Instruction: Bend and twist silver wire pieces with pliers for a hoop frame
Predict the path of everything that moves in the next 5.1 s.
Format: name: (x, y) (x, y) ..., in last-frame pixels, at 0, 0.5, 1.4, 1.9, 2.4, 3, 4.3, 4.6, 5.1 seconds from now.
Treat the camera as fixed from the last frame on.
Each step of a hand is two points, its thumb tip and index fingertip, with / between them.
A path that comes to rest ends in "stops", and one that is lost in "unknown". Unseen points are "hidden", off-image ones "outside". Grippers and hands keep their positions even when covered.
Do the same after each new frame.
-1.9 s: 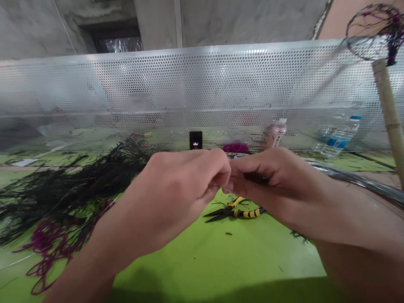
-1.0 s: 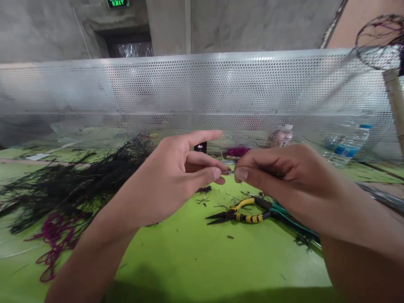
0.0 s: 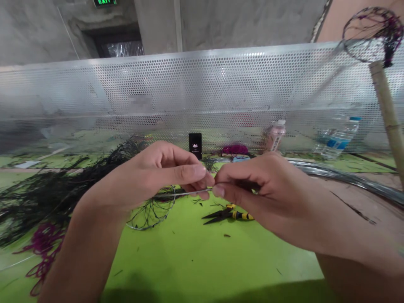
silver wire hoop: (203, 190) (211, 185) (215, 180) (216, 165) (220, 169) (212, 172) (204, 184) (208, 176) (207, 179)
left hand: (211, 173)/(213, 189) (210, 202)/(207, 191) (203, 174)/(194, 191) (216, 167)/(217, 161) (219, 169)/(212, 123) (209, 175)/(223, 173) (216, 195)/(219, 169) (213, 177)/(219, 166) (208, 180)/(209, 176)
right hand: (222, 185)/(241, 205) (220, 181)/(236, 205) (220, 180)/(239, 199) (224, 166)/(231, 187) (226, 168)/(238, 188) (220, 172)/(234, 191) (218, 184)/(223, 205) (216, 175)/(227, 195) (213, 179)/(225, 198)

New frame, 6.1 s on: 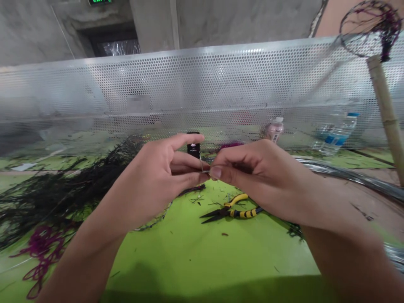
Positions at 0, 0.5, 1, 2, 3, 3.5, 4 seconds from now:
silver wire hoop: (205, 172) (209, 169) (218, 168) (201, 180) (203, 176) (204, 173) (208, 177)
left hand: (213, 180)/(208, 138) (215, 176)/(209, 154) (215, 165)/(220, 165) (202, 174)/(216, 166) (217, 181)/(220, 186) (206, 184)/(207, 174) (204, 187)/(195, 201)
right hand: (210, 170)/(218, 190) (210, 170)/(222, 187) (214, 164)/(227, 182) (209, 181)/(212, 201) (209, 182)/(228, 200) (206, 175)/(219, 189) (203, 179)/(219, 196)

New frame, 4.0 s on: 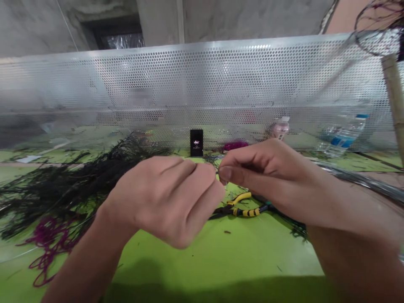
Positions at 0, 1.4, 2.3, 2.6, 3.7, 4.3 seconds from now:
silver wire hoop: (217, 173) (215, 172) (204, 185) (215, 183) (222, 159) (224, 158)
left hand: (213, 183)/(203, 197) (215, 175)/(223, 185) (211, 182)/(210, 199) (213, 194)/(210, 200) (210, 165)/(210, 181) (214, 164)/(206, 178)
right hand: (213, 174)/(228, 193) (221, 171)/(229, 190) (220, 181)/(225, 203) (225, 183)/(232, 203) (230, 168)/(222, 165) (225, 164)/(229, 170)

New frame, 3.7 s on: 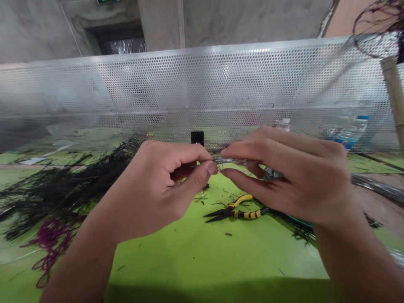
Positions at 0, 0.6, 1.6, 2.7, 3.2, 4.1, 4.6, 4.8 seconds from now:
silver wire hoop: (222, 161) (224, 160) (214, 157) (227, 169) (214, 163) (230, 176) (214, 166) (218, 176)
left hand: (211, 167)/(211, 182) (214, 166)/(207, 179) (208, 162)/(198, 177) (207, 167)/(207, 176) (209, 166)/(194, 186) (214, 178)/(212, 189) (190, 168)/(186, 179) (187, 177)/(185, 182)
right hand: (231, 170)/(222, 167) (226, 167)/(229, 172) (222, 154)/(220, 149) (221, 183)/(228, 190) (205, 170)/(215, 177) (227, 174)/(241, 186) (248, 151)/(239, 146) (249, 175)/(246, 175)

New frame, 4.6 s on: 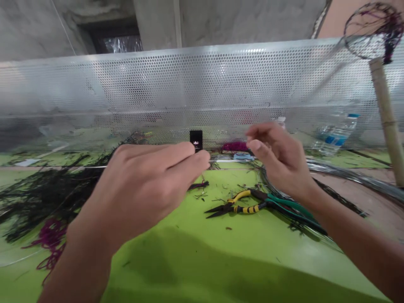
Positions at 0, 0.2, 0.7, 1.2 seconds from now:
silver wire hoop: (218, 161) (223, 169) (227, 210) (224, 237)
yellow and black needle-nose pliers: (235, 207) (235, 207) (235, 207) (239, 194)
left hand: (195, 164)/(191, 174) (195, 170)/(192, 176) (234, 215)/(210, 201) (227, 259)/(219, 233)
right hand: (247, 147)/(239, 143) (248, 171)/(245, 171) (262, 202)/(256, 191) (262, 207)/(242, 192)

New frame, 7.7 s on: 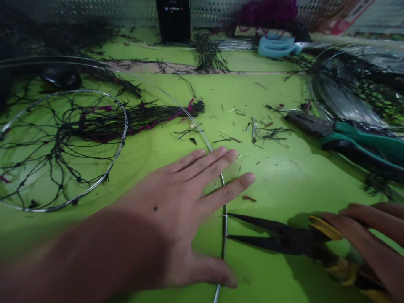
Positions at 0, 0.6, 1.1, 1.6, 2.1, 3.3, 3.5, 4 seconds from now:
silver wire hoop: (224, 215) (227, 223) hidden hidden hidden hidden hidden hidden
left hand: (242, 285)/(252, 177) (233, 269)/(256, 184) unknown

